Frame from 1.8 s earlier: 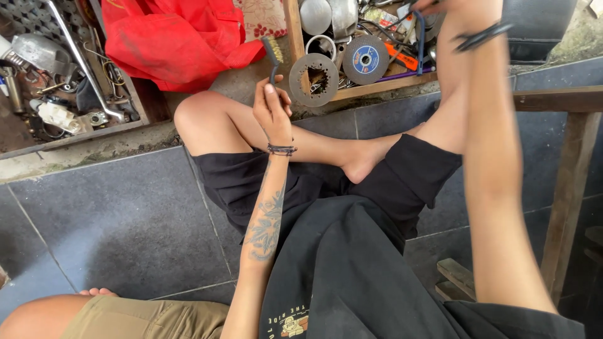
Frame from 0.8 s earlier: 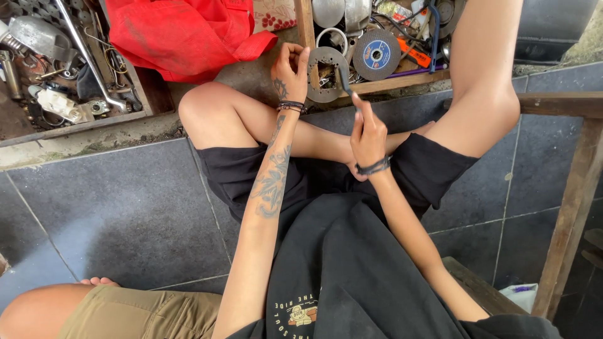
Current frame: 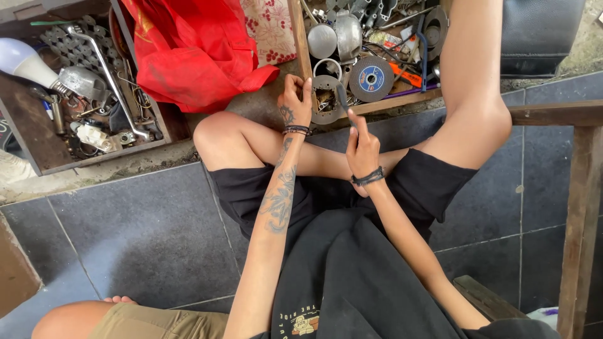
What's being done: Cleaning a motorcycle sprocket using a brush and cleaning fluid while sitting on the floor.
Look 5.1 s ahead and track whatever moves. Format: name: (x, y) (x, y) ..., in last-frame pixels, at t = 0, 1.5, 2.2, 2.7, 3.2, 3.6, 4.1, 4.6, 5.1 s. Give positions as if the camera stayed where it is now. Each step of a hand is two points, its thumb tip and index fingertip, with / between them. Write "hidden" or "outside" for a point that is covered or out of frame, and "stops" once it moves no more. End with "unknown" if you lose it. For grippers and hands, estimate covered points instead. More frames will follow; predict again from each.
black-handled wire brush: (349, 111) (480, 167) (358, 120) (347, 117) (333, 88) (331, 90) (334, 91) (339, 102) (338, 102)
toothed metal sprocket ring: (324, 100) (320, 93) (315, 91) stops
left hand: (308, 77)/(302, 87) (325, 80)/(329, 71) (308, 80)/(291, 84) (300, 76)/(294, 100) (304, 76)/(297, 94) (302, 70)/(295, 97) stops
right hand: (355, 128)/(346, 111) (483, 166)/(468, 167) (365, 137)/(366, 130) (353, 129)/(347, 113) (334, 100)/(329, 84) (337, 96)/(330, 84) (340, 100)/(333, 90) stops

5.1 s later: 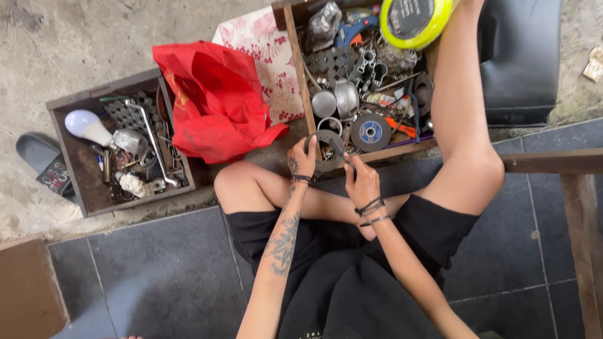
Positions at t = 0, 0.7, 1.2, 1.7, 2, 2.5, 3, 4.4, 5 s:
black-handled wire brush: (346, 159) (348, 139) (346, 144) (357, 158) (362, 166) (363, 171) (366, 169) (369, 167) (361, 135)
toothed metal sprocket ring: (325, 151) (329, 150) (329, 152) (328, 153) (328, 156) (328, 159) (334, 157) (334, 159) (334, 163)
left hand: (313, 131)/(309, 153) (316, 132)/(312, 153) (319, 135)/(313, 155) (321, 139)/(312, 156) (320, 143)/(312, 157) (324, 146)/(311, 159) (324, 142)/(318, 156) (322, 144)/(317, 165) (313, 148)/(320, 165)
right hand: (347, 162)/(343, 153) (351, 149)/(348, 141) (359, 160)/(348, 144) (354, 154)/(349, 151) (356, 161)/(355, 156) (359, 165)/(360, 162) (358, 165)/(358, 163) (369, 170)/(369, 163) (324, 149)/(342, 141)

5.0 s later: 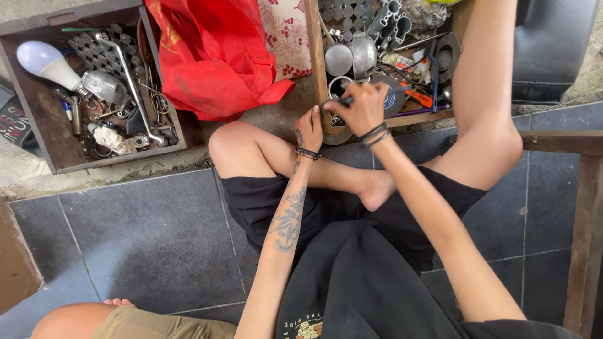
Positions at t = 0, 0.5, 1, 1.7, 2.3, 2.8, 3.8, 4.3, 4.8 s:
black-handled wire brush: (367, 93) (361, 90) (348, 97) (364, 87) (386, 83) (386, 90) (378, 100) (374, 103) (387, 85)
right hand: (324, 107)/(346, 99) (326, 110)/(346, 98) (333, 116)/(344, 96) (342, 114)/(356, 92) (348, 123)/(362, 107) (349, 132)/(363, 114) (350, 136)/(363, 115) (346, 139)/(358, 120) (344, 125)/(363, 109)

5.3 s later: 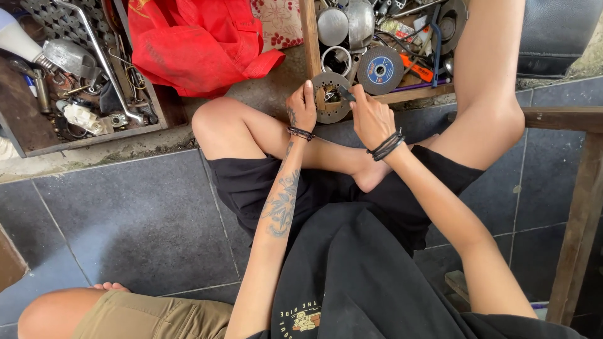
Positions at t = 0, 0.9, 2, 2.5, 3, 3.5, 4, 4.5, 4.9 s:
black-handled wire brush: (351, 98) (352, 107) (351, 75) (341, 80) (342, 85) (346, 89) (352, 88) (340, 85) (347, 103)
right hand: (355, 102)/(353, 90) (352, 108)/(351, 100) (348, 94)/(346, 82) (344, 90)/(342, 81) (342, 93)/(341, 86) (347, 96)/(346, 88) (347, 93)/(347, 85) (341, 92)/(339, 82) (345, 106)/(344, 98)

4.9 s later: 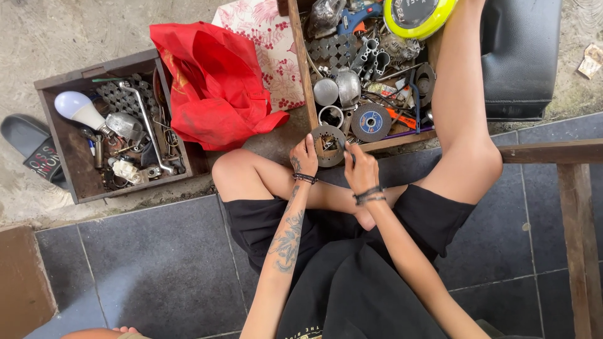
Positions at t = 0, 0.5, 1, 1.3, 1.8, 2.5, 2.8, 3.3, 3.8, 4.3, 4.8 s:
black-handled wire brush: (348, 150) (347, 144) (349, 139) (351, 156) (353, 160) (350, 133) (352, 159) (354, 164) (347, 159) (345, 150) (357, 144)
right hand: (346, 152)/(345, 146) (346, 147)/(345, 141) (346, 145)/(345, 139) (349, 157)/(348, 151) (350, 158)/(349, 153) (349, 138)/(348, 134) (347, 154)/(346, 149) (351, 163)/(350, 158) (345, 157)/(343, 151) (340, 150)/(338, 143) (352, 142)/(350, 137)

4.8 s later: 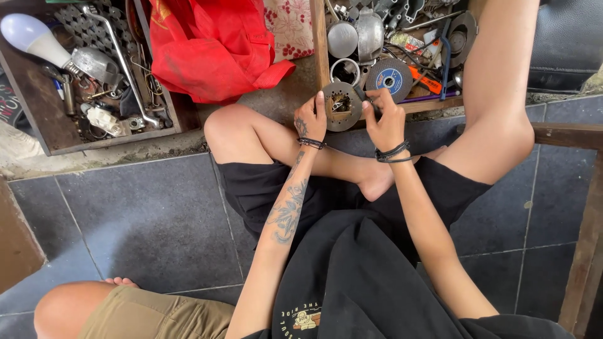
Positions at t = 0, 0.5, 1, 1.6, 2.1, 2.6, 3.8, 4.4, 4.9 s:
black-handled wire brush: (373, 106) (366, 125) (377, 139) (379, 142) (375, 136) (371, 137) (363, 114) (361, 102) (361, 93)
left hand: (321, 92)/(320, 116) (325, 92)/(325, 109) (332, 98)/(327, 88) (356, 86)/(353, 81) (333, 92)/(327, 81) (360, 90)/(344, 81) (355, 89)/(345, 83) (357, 88)/(345, 85) (348, 78)/(343, 83)
right hand: (367, 104)/(366, 97) (359, 121)/(361, 120) (380, 141)/(378, 135) (381, 144)/(379, 138) (374, 138)/(374, 127) (360, 132)/(357, 122) (363, 122)/(368, 101) (362, 115)/(362, 92) (363, 107)/(362, 84)

